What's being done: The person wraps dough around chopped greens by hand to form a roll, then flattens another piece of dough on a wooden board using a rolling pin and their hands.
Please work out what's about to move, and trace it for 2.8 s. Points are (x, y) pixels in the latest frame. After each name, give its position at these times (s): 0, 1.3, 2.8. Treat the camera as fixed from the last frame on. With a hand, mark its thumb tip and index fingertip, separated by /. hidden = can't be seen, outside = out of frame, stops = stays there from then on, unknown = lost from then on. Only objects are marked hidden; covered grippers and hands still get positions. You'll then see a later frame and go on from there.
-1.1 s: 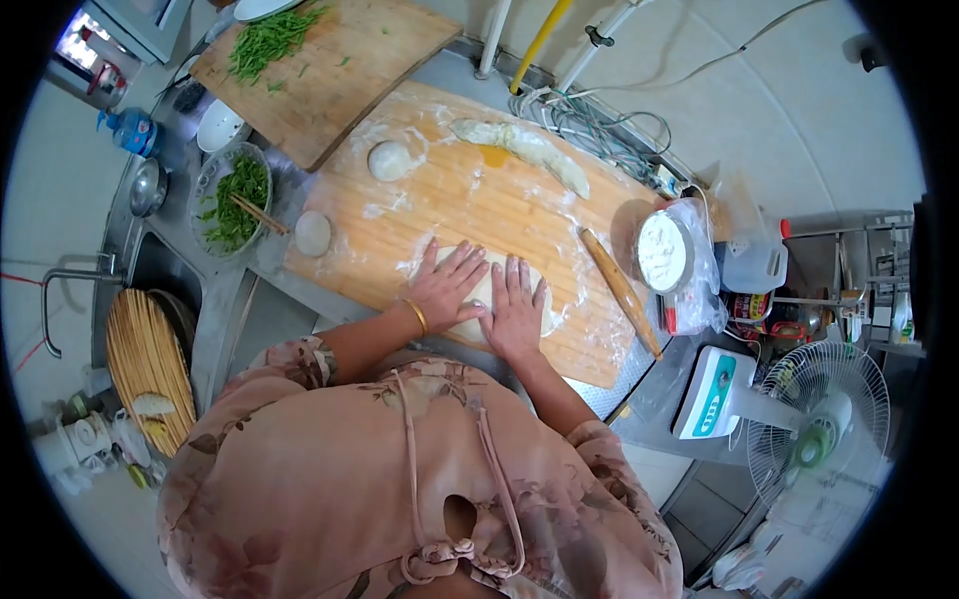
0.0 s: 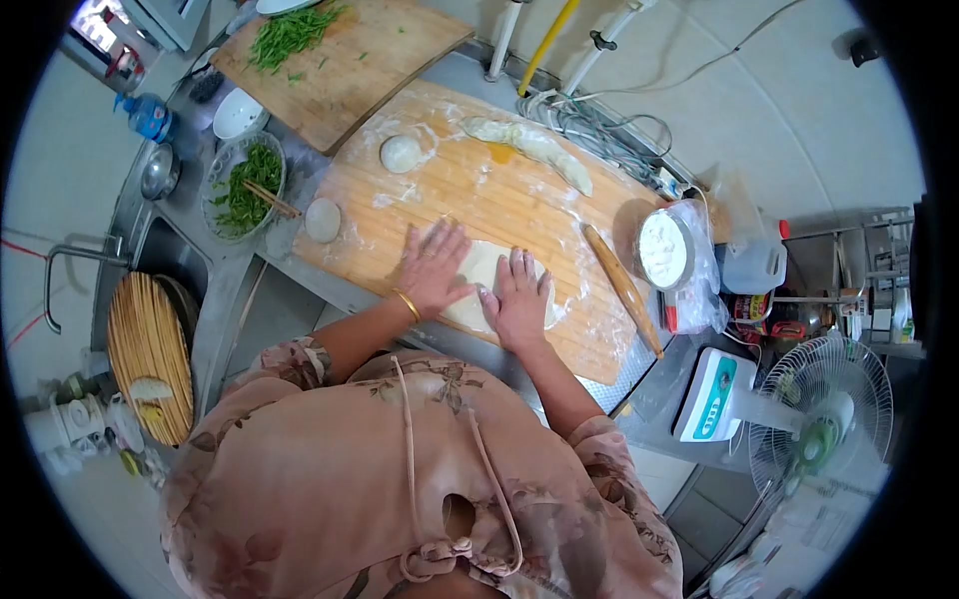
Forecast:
right hand: (485, 291)/(507, 254) (523, 158)/(520, 151) (537, 207)/(502, 203)

